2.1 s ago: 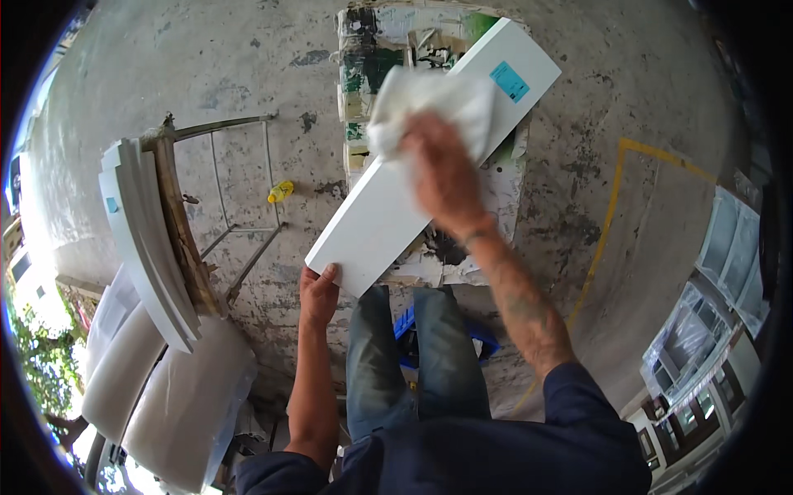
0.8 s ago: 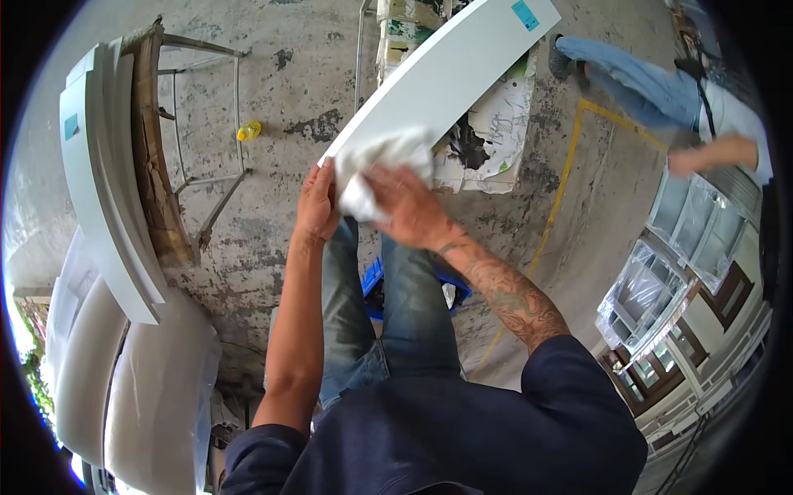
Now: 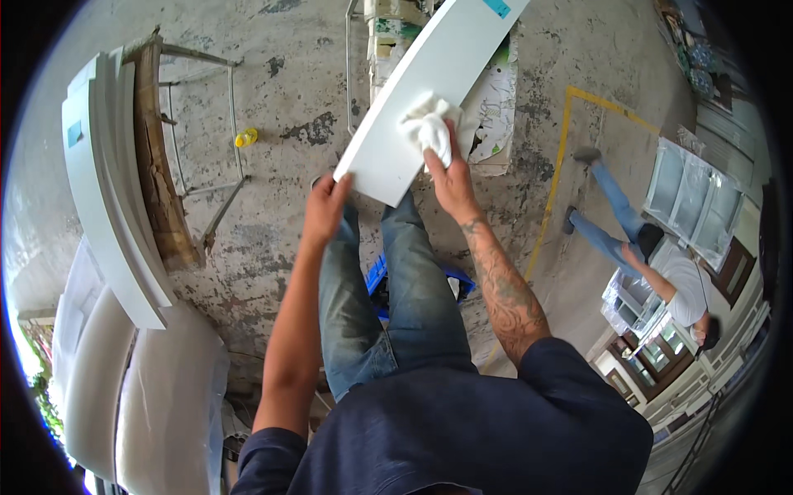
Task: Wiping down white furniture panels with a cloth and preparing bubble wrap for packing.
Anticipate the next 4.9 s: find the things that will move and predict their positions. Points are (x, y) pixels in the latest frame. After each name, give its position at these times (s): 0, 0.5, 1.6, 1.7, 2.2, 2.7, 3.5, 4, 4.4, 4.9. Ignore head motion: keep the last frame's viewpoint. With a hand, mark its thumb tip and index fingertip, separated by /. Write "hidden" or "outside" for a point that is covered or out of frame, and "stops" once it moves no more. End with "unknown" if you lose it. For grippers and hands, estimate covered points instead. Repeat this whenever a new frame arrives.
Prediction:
long white panel with blue label: (434, 80) (458, 90) (446, 107) (443, 105) (445, 110) (449, 103) (435, 110) (455, 91) (452, 88) (443, 70)
white cloth: (429, 126) (447, 146) (452, 95) (438, 193) (428, 211) (430, 200) (398, 213) (396, 238) (436, 246) (550, 72)
left hand: (346, 178)/(346, 186) (462, 106)/(461, 89) (483, 24)/outside (484, 24)/outside (483, 24)/outside (481, 27)/outside (475, 22)/outside (509, 12)/outside (485, 1)/outside (261, 63)/(224, 67)
right hand: (428, 145)/(441, 117) (433, 183)/(452, 151) (436, 131)/(465, 104) (423, 198)/(449, 166) (415, 214)/(440, 185) (421, 210)/(445, 181) (378, 236)/(404, 201) (414, 238)/(409, 224) (455, 247)/(449, 238) (551, 85)/(545, 77)

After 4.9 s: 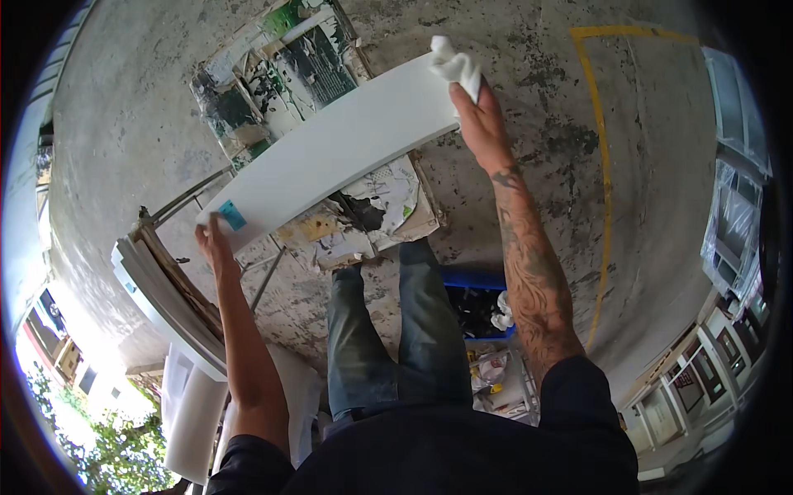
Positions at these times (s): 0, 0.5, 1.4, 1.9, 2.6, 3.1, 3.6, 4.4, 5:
long white panel with blue label: (332, 148) (351, 137) (342, 148) (344, 149) (350, 144) (352, 143) (350, 144) stops
white cloth: (455, 67) (469, 85) (441, 93) (451, 107) (477, 166) (489, 60) (449, 109) (420, 60) (464, 127)
left hand: (212, 212)/(199, 215) (351, 107)/(320, 90) (359, 111)/(333, 94) (363, 114)/(337, 95) (347, 119)/(329, 101) stops
right hand: (459, 87)/(459, 74) (469, 113)/(479, 86) (452, 58)/(452, 72) (466, 78)/(454, 86) (504, 137)/(491, 128) (491, 64)/(483, 70) (459, 104)/(449, 103) (445, 60)/(430, 75) (472, 104)/(456, 108)

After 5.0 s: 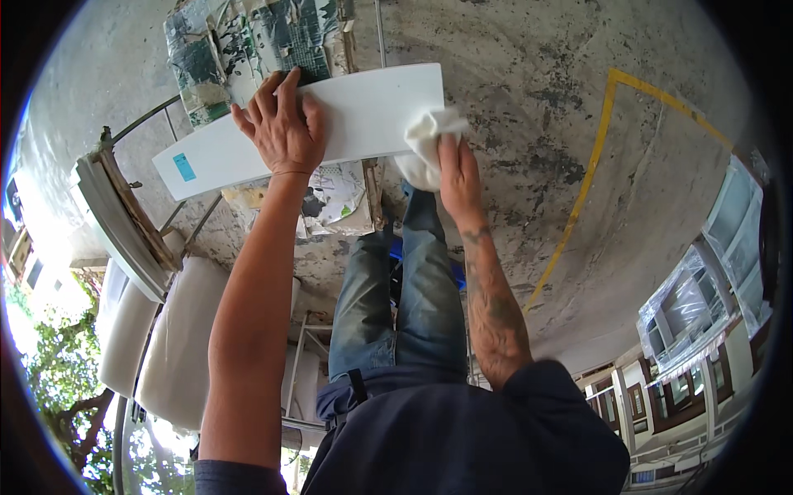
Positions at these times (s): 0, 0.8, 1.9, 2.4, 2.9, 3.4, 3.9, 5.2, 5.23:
white cloth: (431, 144) (407, 46) (430, 66) (433, 82) (428, 108) (426, 120) (426, 124) (463, 120) (466, 120)
right hand: (450, 125)/(433, 116) (425, 45)/(422, 52) (441, 74)/(426, 73) (444, 83)/(427, 85) (443, 97)/(426, 96) (444, 103)/(425, 98) (442, 111)/(423, 104) (490, 107)/(468, 91) (491, 110)/(472, 93)

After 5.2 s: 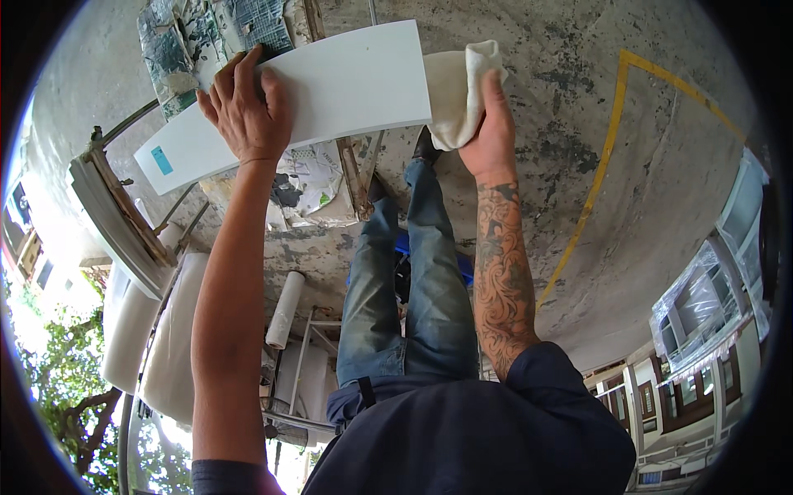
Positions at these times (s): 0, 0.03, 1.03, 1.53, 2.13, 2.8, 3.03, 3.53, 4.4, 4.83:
long white panel with blue label: (283, 101) (283, 101) (278, 95) (279, 91) (280, 101) (270, 98) (262, 102) (265, 114) (220, 143) (223, 135)
white cloth: (461, 92) (465, 92) (466, 151) (474, 140) (385, 54) (359, 79) (380, 98) (404, 52) (235, 103) (171, 132)
left hand: (269, 71)/(261, 44) (269, 71)/(261, 44) (273, 56)/(264, 34) (269, 57)/(262, 35) (269, 66)/(260, 43) (283, 56)/(268, 37) (278, 55)/(265, 37) (275, 72)/(267, 51) (220, 118)/(194, 123) (183, 169)/(183, 182)
right hand: (491, 75)/(466, 60) (492, 78)/(470, 61) (463, 150)/(470, 126) (476, 138)/(479, 120) (405, 85)/(388, 43) (392, 115)/(350, 89) (411, 127)/(366, 104) (446, 78)/(395, 50) (251, 77)/(217, 106) (181, 119)/(165, 132)

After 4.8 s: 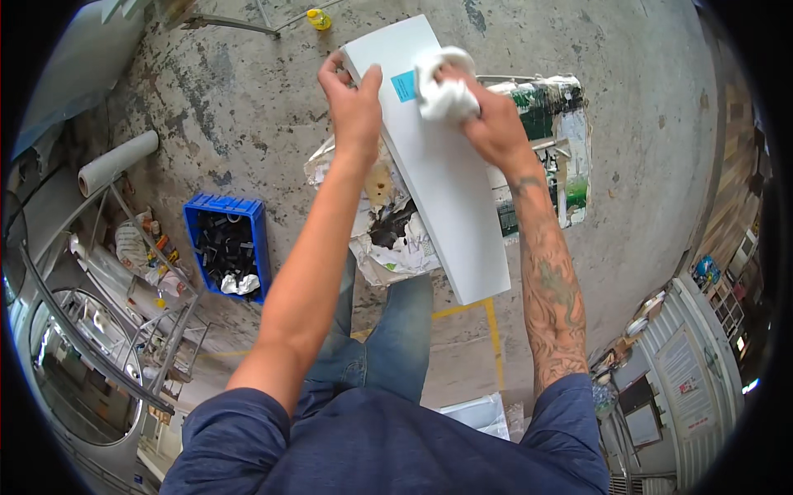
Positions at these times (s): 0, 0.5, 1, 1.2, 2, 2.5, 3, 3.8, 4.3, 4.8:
long white panel with blue label: (436, 161) (433, 171) (441, 170) (444, 164) (449, 170) (460, 166) (452, 161) (391, 203) (409, 181) (411, 176)
white cloth: (445, 84) (446, 104) (439, 72) (428, 44) (438, 16) (536, 182) (514, 171) (545, 256) (448, 265) (409, 153)
left hand: (376, 72)/(344, 56) (379, 54)/(344, 54) (448, 173)/(419, 141) (452, 178)/(428, 143) (459, 167)/(428, 131) (472, 162)/(443, 129) (476, 221)/(430, 179) (383, 216)/(375, 202) (297, 138)/(264, 115) (321, 67)/(332, 57)
right hand: (462, 114)/(445, 73) (457, 137)/(452, 99) (449, 97)/(437, 60) (437, 67)/(426, 29) (443, 34)/(439, 26) (532, 202)/(531, 188) (506, 176)/(506, 165) (544, 264)/(551, 249) (446, 298)/(448, 256) (407, 207)/(406, 148)

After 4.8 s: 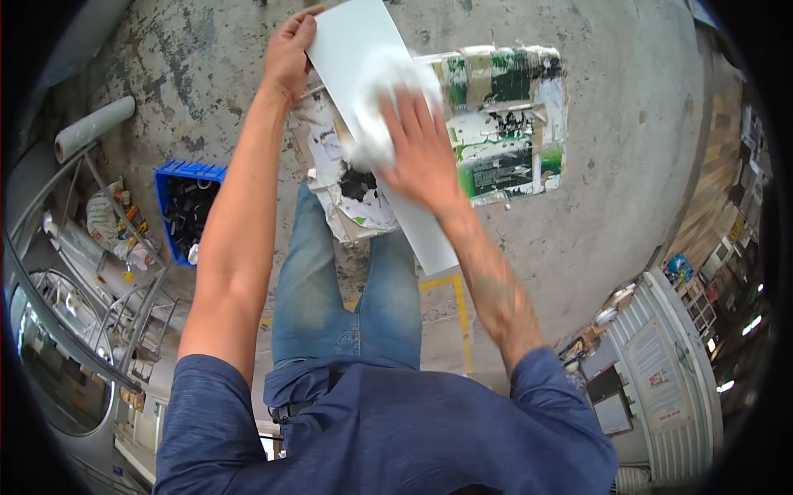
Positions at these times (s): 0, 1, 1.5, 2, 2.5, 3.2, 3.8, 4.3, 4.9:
long white panel with blue label: (390, 130) (394, 142) (379, 152) (384, 153) (393, 147) (392, 148) (388, 153) (397, 148) (386, 152)
white cloth: (390, 105) (395, 199) (375, 231) (401, 165) (378, 252) (411, 198) (428, 132) (419, 112) (402, 194)
left hand: (312, 17)/(324, 10) (426, 1)/(422, 6) (412, 61)/(423, 20) (402, 71)/(417, 25) (393, 56)/(437, 12) (417, 76)/(421, 34) (420, 77)/(430, 35) (420, 79)/(434, 37) (418, 76)/(427, 30)
right hand: (383, 160)/(388, 99) (387, 230)/(418, 199) (397, 220)/(401, 225) (421, 155)/(424, 164) (404, 244)/(422, 231) (395, 220)/(411, 198) (439, 136)/(438, 146) (440, 122)/(438, 128) (415, 186)/(414, 191)

